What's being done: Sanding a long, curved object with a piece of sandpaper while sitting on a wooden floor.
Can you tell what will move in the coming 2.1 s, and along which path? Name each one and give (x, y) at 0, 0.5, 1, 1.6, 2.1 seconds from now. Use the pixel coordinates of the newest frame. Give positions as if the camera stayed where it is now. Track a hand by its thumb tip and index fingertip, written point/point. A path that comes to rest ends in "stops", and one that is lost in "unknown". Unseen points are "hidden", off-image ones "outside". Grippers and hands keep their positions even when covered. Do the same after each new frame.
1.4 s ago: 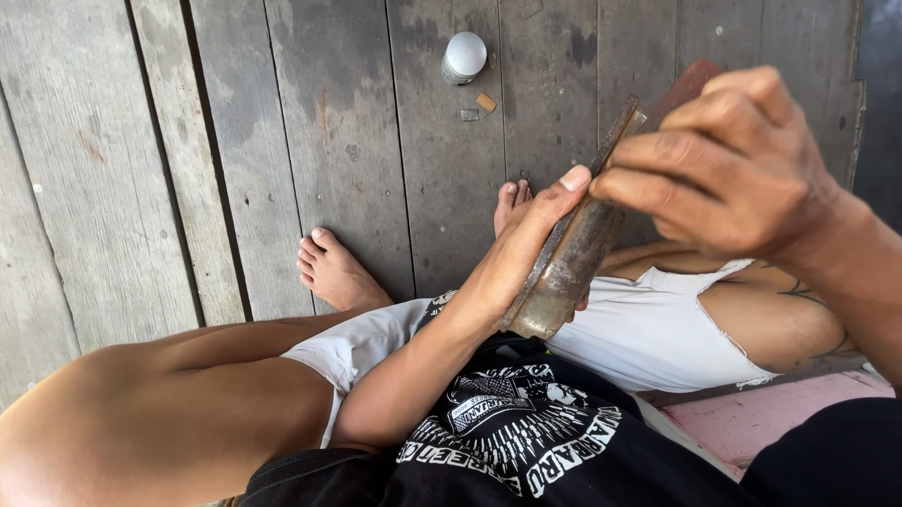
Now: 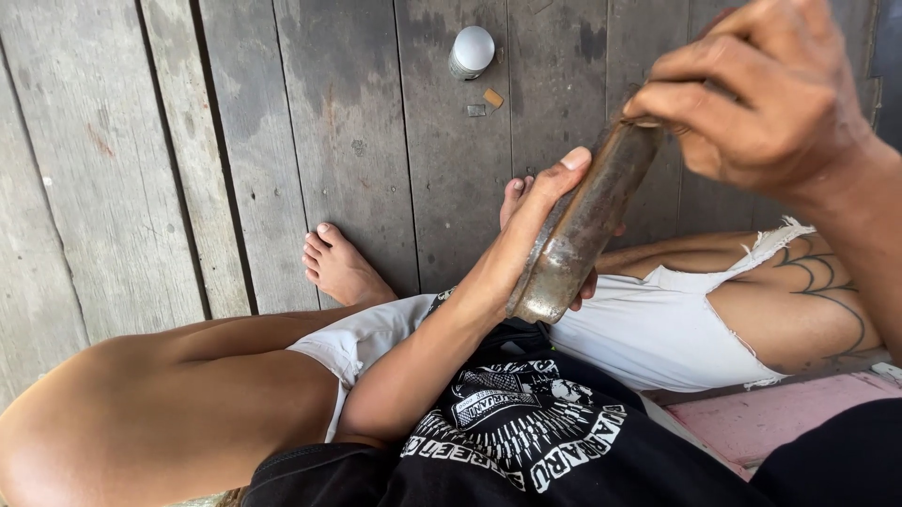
reddish-brown sandpaper: (716, 28) (679, 99) (710, 65) (699, 72) (663, 148)
left hand: (568, 159)/(604, 198) (573, 169)/(606, 243) (583, 178)/(608, 231) (584, 184)/(613, 225) (592, 187)/(617, 218)
right hand: (657, 84)/(643, 100) (620, 168)/(606, 174) (657, 112)/(644, 128) (649, 130)/(642, 137) (611, 222)/(597, 238)

